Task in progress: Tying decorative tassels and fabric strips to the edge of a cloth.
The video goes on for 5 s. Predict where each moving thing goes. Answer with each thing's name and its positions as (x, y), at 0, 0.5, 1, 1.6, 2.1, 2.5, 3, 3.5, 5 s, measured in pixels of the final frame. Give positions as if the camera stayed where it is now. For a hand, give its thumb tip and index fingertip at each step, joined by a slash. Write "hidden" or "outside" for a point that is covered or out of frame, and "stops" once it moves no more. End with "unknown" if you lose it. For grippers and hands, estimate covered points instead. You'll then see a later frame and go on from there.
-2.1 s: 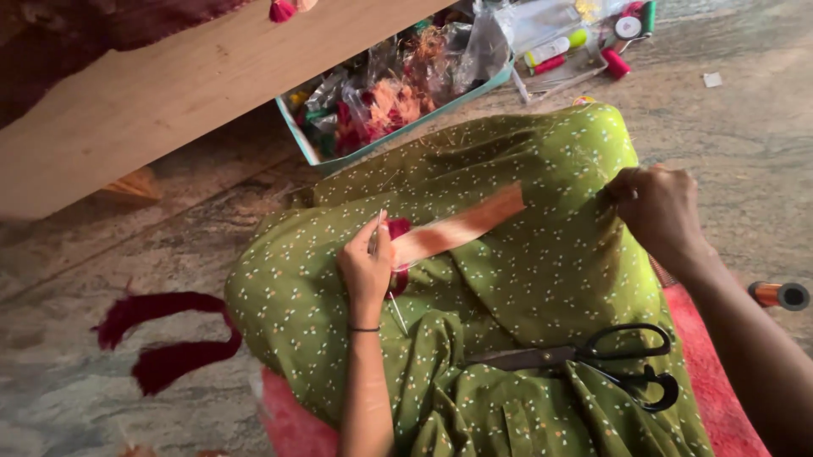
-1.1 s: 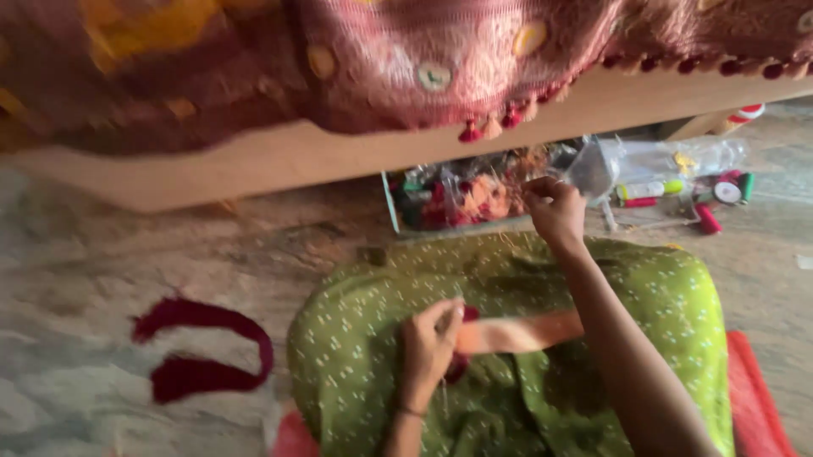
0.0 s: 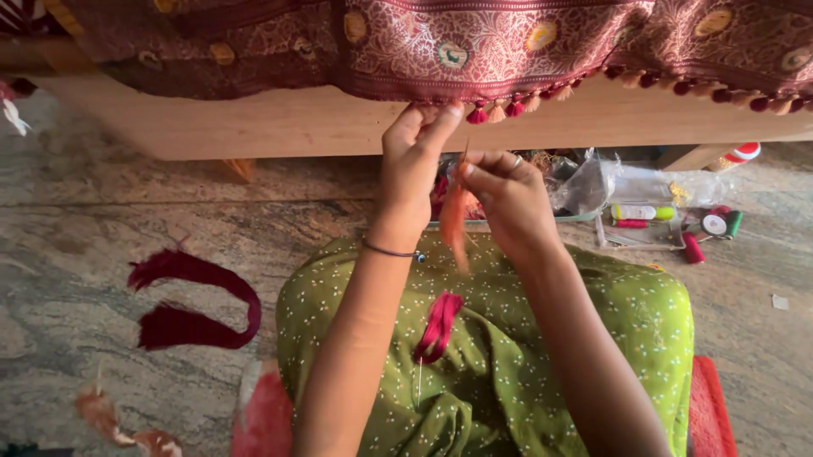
peach silk thread bundle: (455, 218) (469, 191) (462, 197) (471, 196) (447, 212) (463, 193) (470, 195) (447, 202) (473, 191)
left hand: (449, 108)/(453, 108) (448, 111)/(459, 108) (445, 111)/(460, 108) (445, 119)/(457, 119) (444, 112)/(450, 128) (446, 108)/(456, 112) (449, 110)/(456, 123) (445, 106)/(432, 130) (487, 100)/(497, 68)
right hand: (471, 168)/(468, 160) (466, 141)/(463, 136) (465, 137)/(463, 137) (465, 141)/(463, 135) (463, 141)/(458, 134) (469, 145)/(468, 136) (467, 136)/(467, 132) (459, 117)/(453, 106) (502, 49)/(498, 38)

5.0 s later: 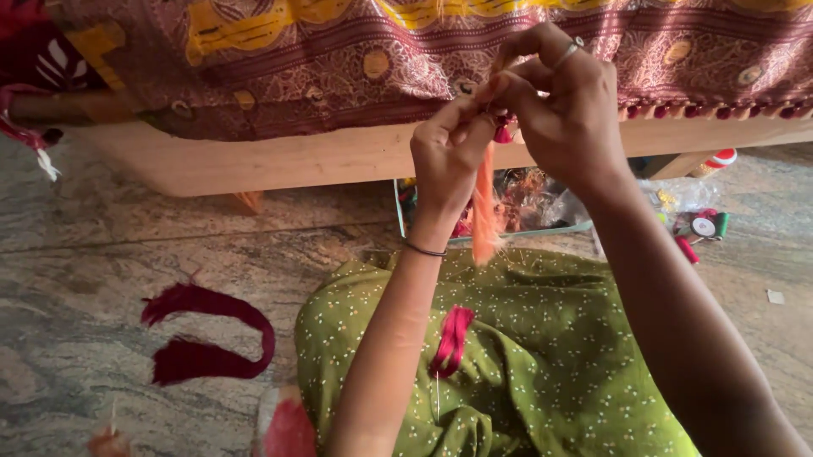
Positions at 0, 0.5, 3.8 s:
peach silk thread bundle: (484, 203) (497, 207) (474, 155)
left hand: (490, 117)/(496, 86) (488, 112)/(497, 87) (465, 136)/(455, 126)
right hand: (504, 72)/(500, 63) (502, 74)/(501, 68) (809, 188)/(799, 204)

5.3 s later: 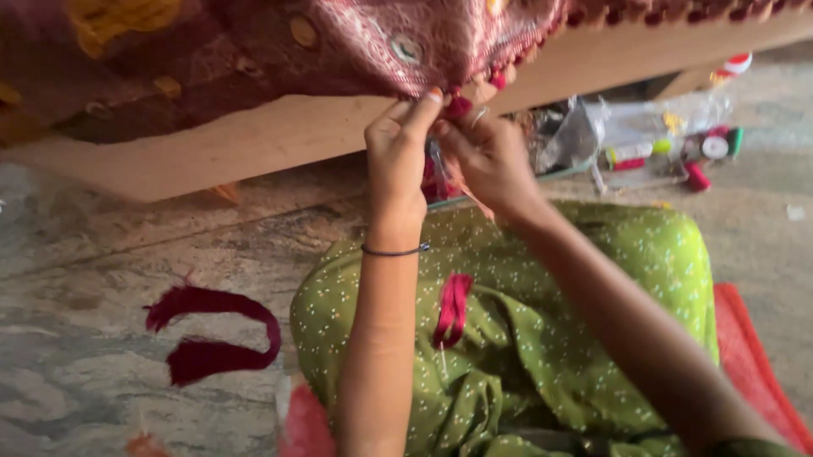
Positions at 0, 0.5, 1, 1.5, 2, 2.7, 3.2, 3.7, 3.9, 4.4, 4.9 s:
peach silk thread bundle: (462, 180) (375, 99) (448, 122) (490, 138) (467, 157) (482, 166) (459, 162) (451, 165) (456, 156) (460, 172) (435, 172)
dark comb: hidden hidden (754, 305) (593, 147) (491, 135) (581, 138) (548, 186) (531, 325) stops
left hand: (436, 98)/(449, 104) (316, 59)/(333, 74) (383, 69)/(403, 61) (486, 75)/(497, 104) (453, 89)/(463, 104) (469, 102)/(473, 130) (454, 110)/(469, 120) (446, 130)/(462, 122) (447, 136)/(451, 137) (441, 116)/(455, 126) (430, 118)/(435, 123)
right hand: (449, 128)/(441, 119) (720, 236)/(703, 231) (749, 322)/(758, 306) (644, 128)/(610, 121) (549, 113)/(510, 115) (547, 110)/(533, 101) (527, 174)/(513, 166) (490, 150)/(476, 137) (439, 110)/(431, 124) (453, 140)/(445, 163) (468, 20)/(458, 4)

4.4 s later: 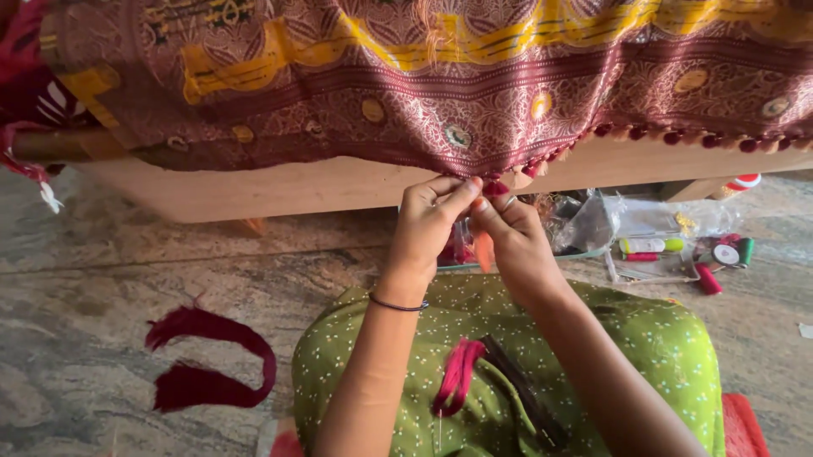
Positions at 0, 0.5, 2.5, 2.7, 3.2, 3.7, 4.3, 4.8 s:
peach silk thread bundle: (483, 236) (461, 232) (469, 221) (463, 229) (466, 238) (456, 238) (464, 232) (468, 231)
thin gold thread: hidden hidden hidden hidden outside outside (559, 286) (497, 196)
left hand: (474, 184)/(485, 195) (465, 184)/(468, 189) (467, 179)/(463, 176) (464, 185)/(461, 182) (461, 191)/(457, 184) (464, 187)/(465, 187) (460, 183)/(462, 181) (471, 185)/(472, 192)
right hand: (480, 206)/(469, 225) (515, 114)/(510, 100) outside outside outside (683, 429)/(667, 439) outside/(761, 452) (512, 208)/(507, 213)

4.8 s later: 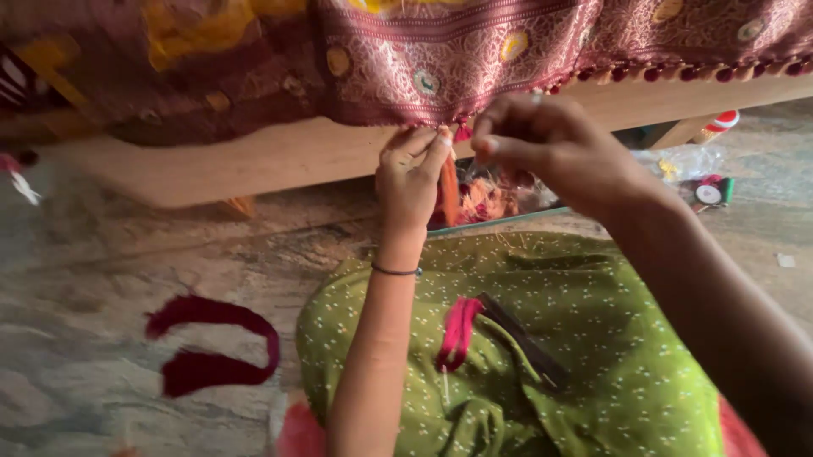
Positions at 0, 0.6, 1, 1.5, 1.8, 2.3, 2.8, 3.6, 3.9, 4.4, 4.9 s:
peach silk thread bundle: (448, 184) (445, 192) (433, 155) (434, 153) (452, 196) (437, 179) (453, 196) (428, 177) (456, 199) (447, 178) (461, 186)
thin gold thread: (473, 142) (444, 139) (411, 136) (434, 136) (443, 147) (415, 142) (446, 144) (419, 146) (443, 149) (436, 149) (446, 137)
left hand: (447, 136)/(449, 144) (444, 144)/(458, 149) (434, 151)/(432, 146) (440, 153)/(437, 147) (440, 153)/(453, 153) (446, 154)/(445, 153) (446, 152)/(456, 147) (437, 153)/(435, 152) (442, 156)/(453, 155) (449, 149)/(436, 147) (442, 148)/(443, 153)
right hand: (487, 149)/(484, 156) (456, 138)/(448, 133) (387, 102)/(386, 102) (434, 126)/(430, 126) (461, 153)/(453, 144) (396, 113)/(414, 113) (456, 155)/(451, 142) (408, 119)/(400, 120) (450, 158)/(449, 147) (454, 136)/(439, 135) (461, 118)/(460, 117)

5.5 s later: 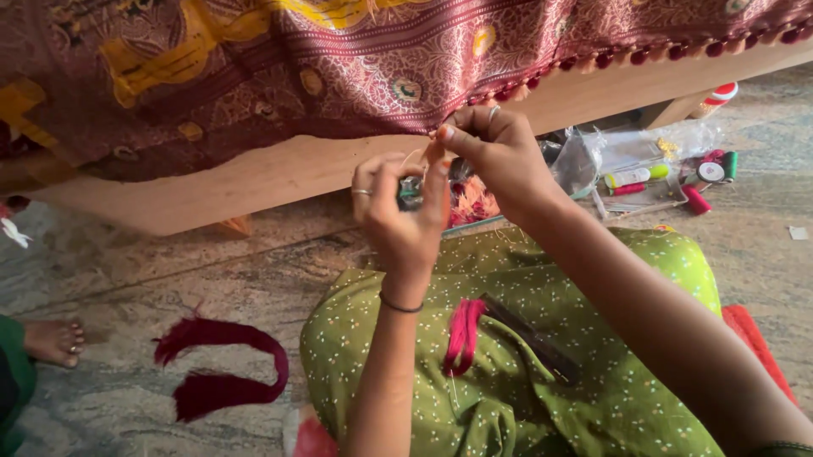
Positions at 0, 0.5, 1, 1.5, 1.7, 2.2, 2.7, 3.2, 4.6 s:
peach silk thread bundle: (445, 171) (440, 190) (440, 179) (433, 172) (439, 181) (439, 190) (457, 175) (436, 196) (445, 189)
thin gold thread: (417, 152) (425, 143) (399, 140) (400, 137) (427, 143) (423, 142) (424, 143) (423, 147) (426, 136)
left hand: (438, 156)/(417, 159) (408, 138)/(407, 139) (414, 149)/(408, 143) (413, 148)/(406, 149) (425, 147)/(417, 146) (406, 141)/(410, 146) (418, 147)/(412, 143) (410, 141)/(410, 150) (405, 126)/(406, 134)
right hand: (445, 131)/(442, 141) (442, 144)/(441, 140) (437, 146)/(431, 132) (432, 154)/(426, 132) (435, 152)/(430, 137) (448, 145)/(446, 144) (435, 154)/(429, 138) (437, 153)/(439, 144) (455, 135)/(449, 135)

